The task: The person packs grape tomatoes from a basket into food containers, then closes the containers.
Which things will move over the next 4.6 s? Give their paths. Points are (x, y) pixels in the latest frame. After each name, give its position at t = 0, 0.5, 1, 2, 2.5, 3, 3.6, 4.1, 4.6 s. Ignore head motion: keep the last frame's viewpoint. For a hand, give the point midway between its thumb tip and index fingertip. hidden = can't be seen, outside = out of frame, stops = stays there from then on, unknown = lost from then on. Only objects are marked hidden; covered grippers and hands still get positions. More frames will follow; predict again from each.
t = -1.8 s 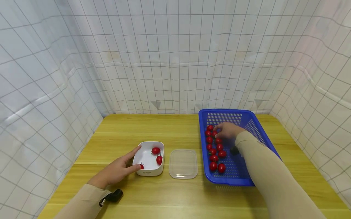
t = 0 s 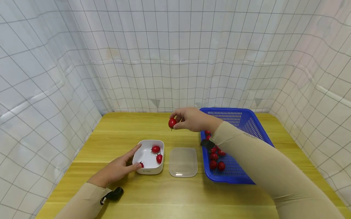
red grape tomato: (172, 123) (157, 133) (153, 137) (152, 157) stops
right hand: (166, 124) (152, 136) (147, 139) (195, 113) (209, 133) (212, 139) stops

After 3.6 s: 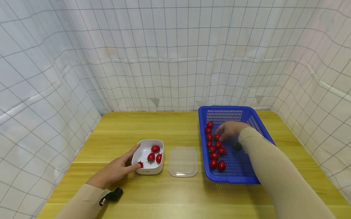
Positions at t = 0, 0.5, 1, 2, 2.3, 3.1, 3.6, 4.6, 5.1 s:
red grape tomato: (217, 137) (217, 138) (217, 137) (217, 135) (217, 129) (200, 118) (178, 124) (153, 136) (150, 137)
right hand: (212, 139) (211, 139) (211, 139) (211, 136) (212, 131) (194, 121) (172, 128) (147, 140) (145, 141)

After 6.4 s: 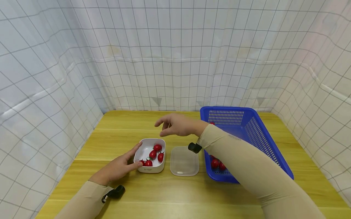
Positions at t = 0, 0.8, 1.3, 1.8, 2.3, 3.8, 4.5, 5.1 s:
red grape tomato: (212, 123) (212, 123) (211, 125) (215, 128) (215, 129) (216, 129) (216, 120) (200, 111)
right hand: (153, 131) (202, 116) (207, 126) (209, 129) (209, 130) (209, 131) (209, 122) (192, 114)

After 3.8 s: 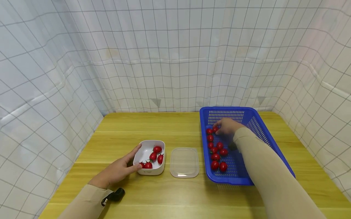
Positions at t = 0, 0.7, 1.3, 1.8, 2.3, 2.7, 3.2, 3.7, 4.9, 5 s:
red grape tomato: (216, 130) (216, 121) (199, 111) (167, 125) (153, 135) (149, 143) (145, 165) stops
right hand: (209, 131) (209, 122) (191, 115) (159, 129) (146, 139) (142, 142) (149, 134) (178, 111) (203, 130) (203, 130)

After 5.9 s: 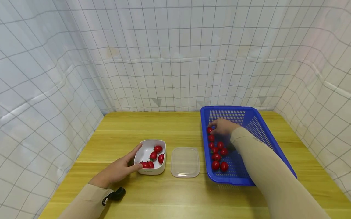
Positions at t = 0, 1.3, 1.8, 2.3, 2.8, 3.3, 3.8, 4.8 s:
red grape tomato: (210, 130) (209, 130) (210, 130) (210, 131) (211, 130) (214, 116) (190, 119) (156, 137)
right hand: (203, 131) (204, 131) (204, 132) (204, 132) (205, 131) (206, 119) (183, 122) (150, 140)

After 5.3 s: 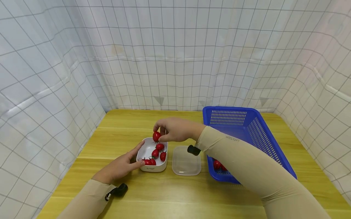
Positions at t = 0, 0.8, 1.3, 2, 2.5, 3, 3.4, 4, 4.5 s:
red grape tomato: (157, 136) (159, 161) stops
right hand: (152, 137) (177, 119) (202, 121) (207, 136) stops

